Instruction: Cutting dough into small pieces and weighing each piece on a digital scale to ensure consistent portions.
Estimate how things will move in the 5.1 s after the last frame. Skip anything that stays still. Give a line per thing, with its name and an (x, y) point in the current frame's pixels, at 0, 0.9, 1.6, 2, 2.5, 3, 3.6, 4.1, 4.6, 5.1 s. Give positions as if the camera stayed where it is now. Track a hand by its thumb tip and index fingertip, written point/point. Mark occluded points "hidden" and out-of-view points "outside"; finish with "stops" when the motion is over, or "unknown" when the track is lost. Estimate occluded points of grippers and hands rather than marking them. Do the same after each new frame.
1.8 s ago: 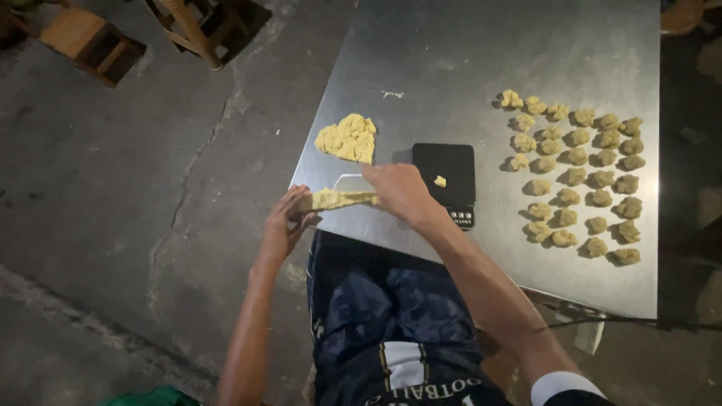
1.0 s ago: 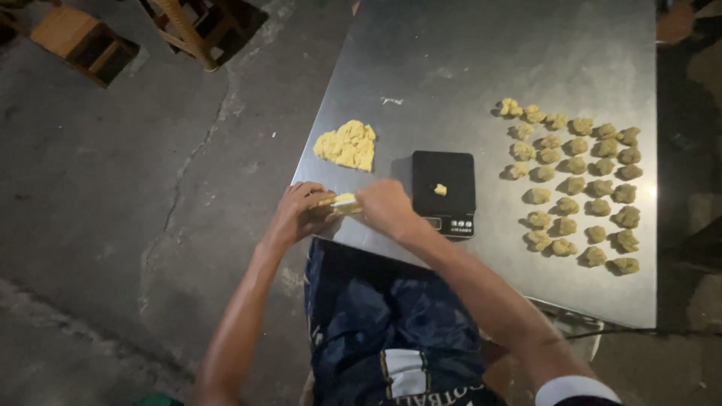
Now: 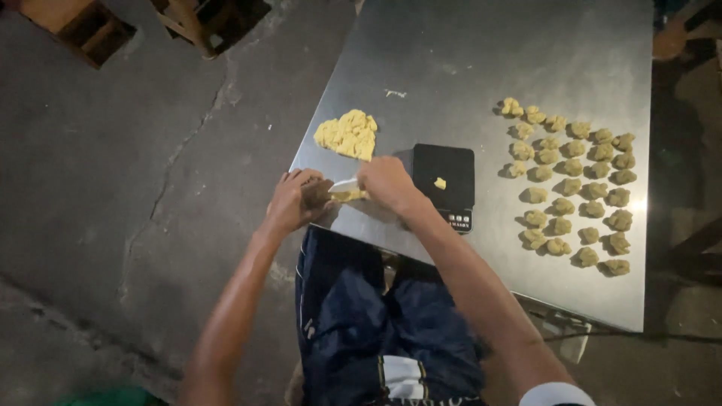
white plastic dough scraper: (352, 184) (324, 184) (309, 189) (300, 194) (293, 198) (303, 207) (295, 190) (297, 190) (310, 210) (299, 199)
thinner yellow dough strip: (347, 196) (325, 198) (321, 202) (345, 198) (350, 195) (345, 194) (328, 203) (328, 203) (347, 194) (329, 203)
thicker yellow dough strip: hidden hidden (374, 178) (355, 182) (348, 184) (334, 185) (365, 179) (369, 178) (335, 184) (365, 180)
left hand: (329, 210)/(324, 189) (303, 210)/(300, 187) (297, 211)/(294, 183) (295, 209)/(294, 192) (292, 210)/(284, 171) (292, 215)/(296, 180) (288, 209)/(289, 172) (303, 213)/(285, 165) (300, 218)/(302, 178) (294, 215)/(291, 173)
right hand: (367, 189)/(364, 191) (344, 187)/(342, 189) (318, 194)/(322, 192) (303, 191)/(306, 195) (302, 197)/(301, 198) (306, 206)/(306, 208) (298, 193)/(293, 185) (310, 190)/(304, 179) (313, 207)/(315, 206) (304, 196)/(306, 192)

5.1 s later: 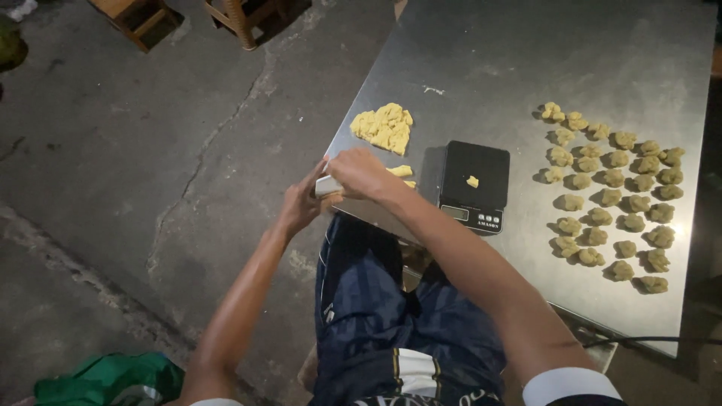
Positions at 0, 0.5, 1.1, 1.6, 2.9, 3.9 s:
white plastic dough scraper: (332, 184) (334, 183) (325, 188) (346, 182) (453, 187) (455, 228)
thinner yellow dough strip: (359, 192) (354, 195) (383, 189) (353, 194) (373, 190) (363, 190)
thicker yellow dough strip: (396, 171) (398, 173) (388, 174) (405, 172) (373, 173) (375, 169)
left hand: (324, 201)/(325, 159) (339, 204)/(325, 157) (330, 203)/(317, 152) (337, 201)/(325, 156) (409, 177)/(407, 157) (409, 194)/(407, 184)
right hand: (337, 182)/(339, 178) (345, 186)/(342, 175) (334, 203)/(331, 184) (358, 188)/(357, 175) (429, 193)/(440, 190) (447, 229)/(462, 223)

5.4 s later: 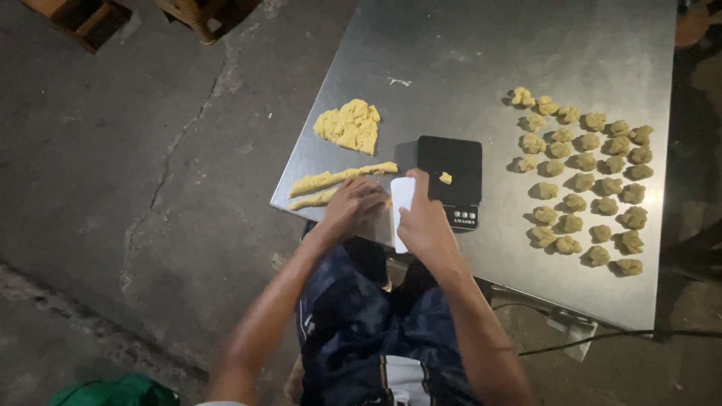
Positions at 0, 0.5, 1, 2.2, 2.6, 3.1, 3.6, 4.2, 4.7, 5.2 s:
white plastic dough scraper: (402, 212) (399, 205) (389, 204) (375, 200) (360, 194) (352, 194) (352, 198) (348, 204) (343, 196) (343, 199)
thinner yellow dough strip: (328, 197) (321, 200) (317, 200) (302, 204) (302, 205) (297, 206) hidden hidden (342, 204) (338, 205)
left hand: (384, 205)/(385, 201) (377, 206)/(377, 201) (373, 209)/(374, 201) (358, 210)/(359, 201) (361, 212)/(364, 205) (347, 211)/(351, 205) (347, 213)/(349, 205) (339, 218)/(345, 206) (332, 216)/(336, 207) (329, 212)/(331, 206)
right hand: (404, 212)/(408, 177) (400, 210)/(398, 172) (387, 210)/(390, 170) (375, 208)/(373, 164) (365, 219)/(359, 170) (360, 216)/(353, 173) (354, 217)/(348, 171) (350, 209)/(342, 173) (346, 199)/(337, 166) (344, 200)/(338, 165)

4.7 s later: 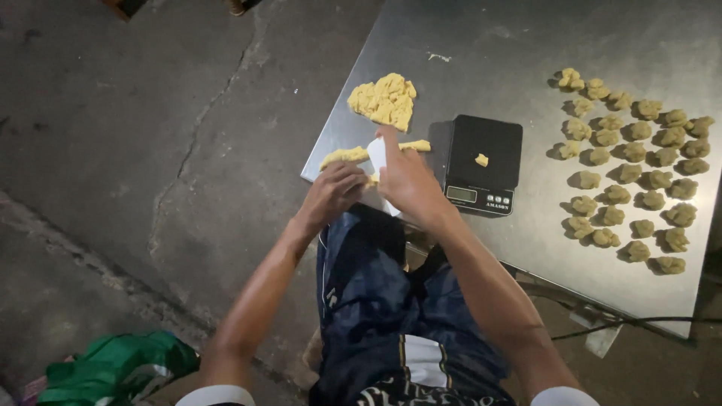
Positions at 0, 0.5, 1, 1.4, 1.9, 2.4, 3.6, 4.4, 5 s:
white plastic dough scraper: (380, 169) (379, 172) (376, 172) (378, 178) (515, 210) (511, 231) (518, 224) stops
thinner yellow dough strip: (373, 179) (371, 180) (367, 177) (370, 179) (397, 175) (383, 177) stops
left hand: (364, 191)/(368, 182) (361, 187)/(364, 180) (358, 188)/(362, 181) (361, 184)/(364, 180) (391, 189)/(388, 176) (440, 179)/(440, 173) (433, 154)/(445, 144) (443, 173)/(440, 167) (461, 157)/(472, 150)
right hand: (383, 171)/(376, 137) (381, 173)/(377, 136) (376, 173)/(370, 139) (380, 177)/(374, 143) (537, 189)/(549, 169) (565, 212)/(527, 207) (565, 202)/(532, 210) (560, 199)/(528, 211) (559, 198)/(530, 208)

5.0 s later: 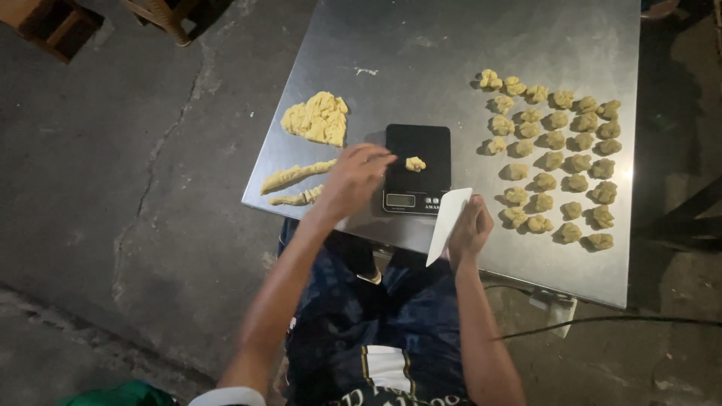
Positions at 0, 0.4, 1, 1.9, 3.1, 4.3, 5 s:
white plastic dough scraper: (448, 224) (446, 224) (446, 225) (447, 224) (441, 221) (326, 162) (332, 167)
small lumpy dough portion: (415, 164) (415, 164) (415, 164) (415, 164) (415, 164) (478, 150) (487, 169)
small yellow dough piece: hidden (347, 187) (402, 159) (398, 148) hidden hidden hidden
left hand: (384, 168)/(394, 160) (345, 197)/(344, 186) (407, 164)/(410, 153) (396, 150)/(405, 142) (401, 191)/(404, 181) (313, 177)/(320, 184) (320, 179)/(323, 193)
right hand: (480, 196)/(458, 209) (477, 197)/(458, 210) (479, 198)/(458, 212) (479, 197)/(457, 210) (488, 204)/(463, 218) (469, 156)/(474, 149) (496, 175)/(493, 169)

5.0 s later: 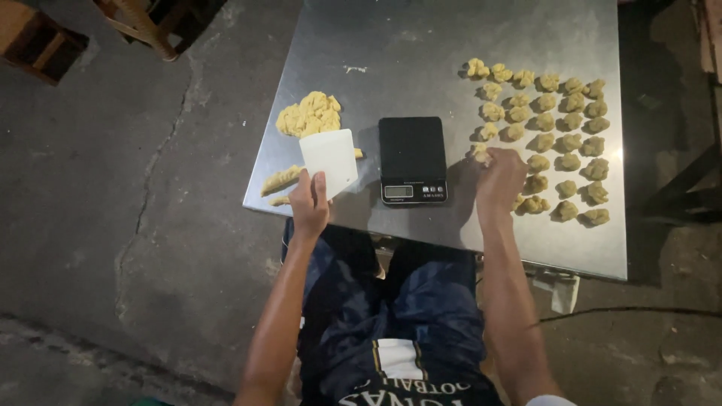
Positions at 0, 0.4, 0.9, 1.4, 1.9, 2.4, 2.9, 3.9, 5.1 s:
white plastic dough scraper: (329, 162) (330, 162) (373, 175) (476, 180) (479, 173) stops
small yellow dough piece: hidden hidden hidden (333, 185) (366, 161) (399, 160) (399, 160) (399, 160) (389, 160)
left hand: (319, 174)/(322, 189) (319, 174)/(324, 189) (363, 190)/(357, 203) (334, 191)/(330, 180) (368, 168)/(369, 162) (396, 153)/(405, 145) (378, 169)/(386, 158) (389, 161)/(392, 157) (387, 160)/(391, 156)
right hand: (490, 159)/(487, 154) (479, 159)/(476, 164) (413, 183)/(426, 154) (497, 188)/(484, 193) (503, 182)/(487, 187) (509, 186)/(491, 187) (508, 184)/(490, 191) (506, 184)/(489, 187) (504, 185)/(487, 185)

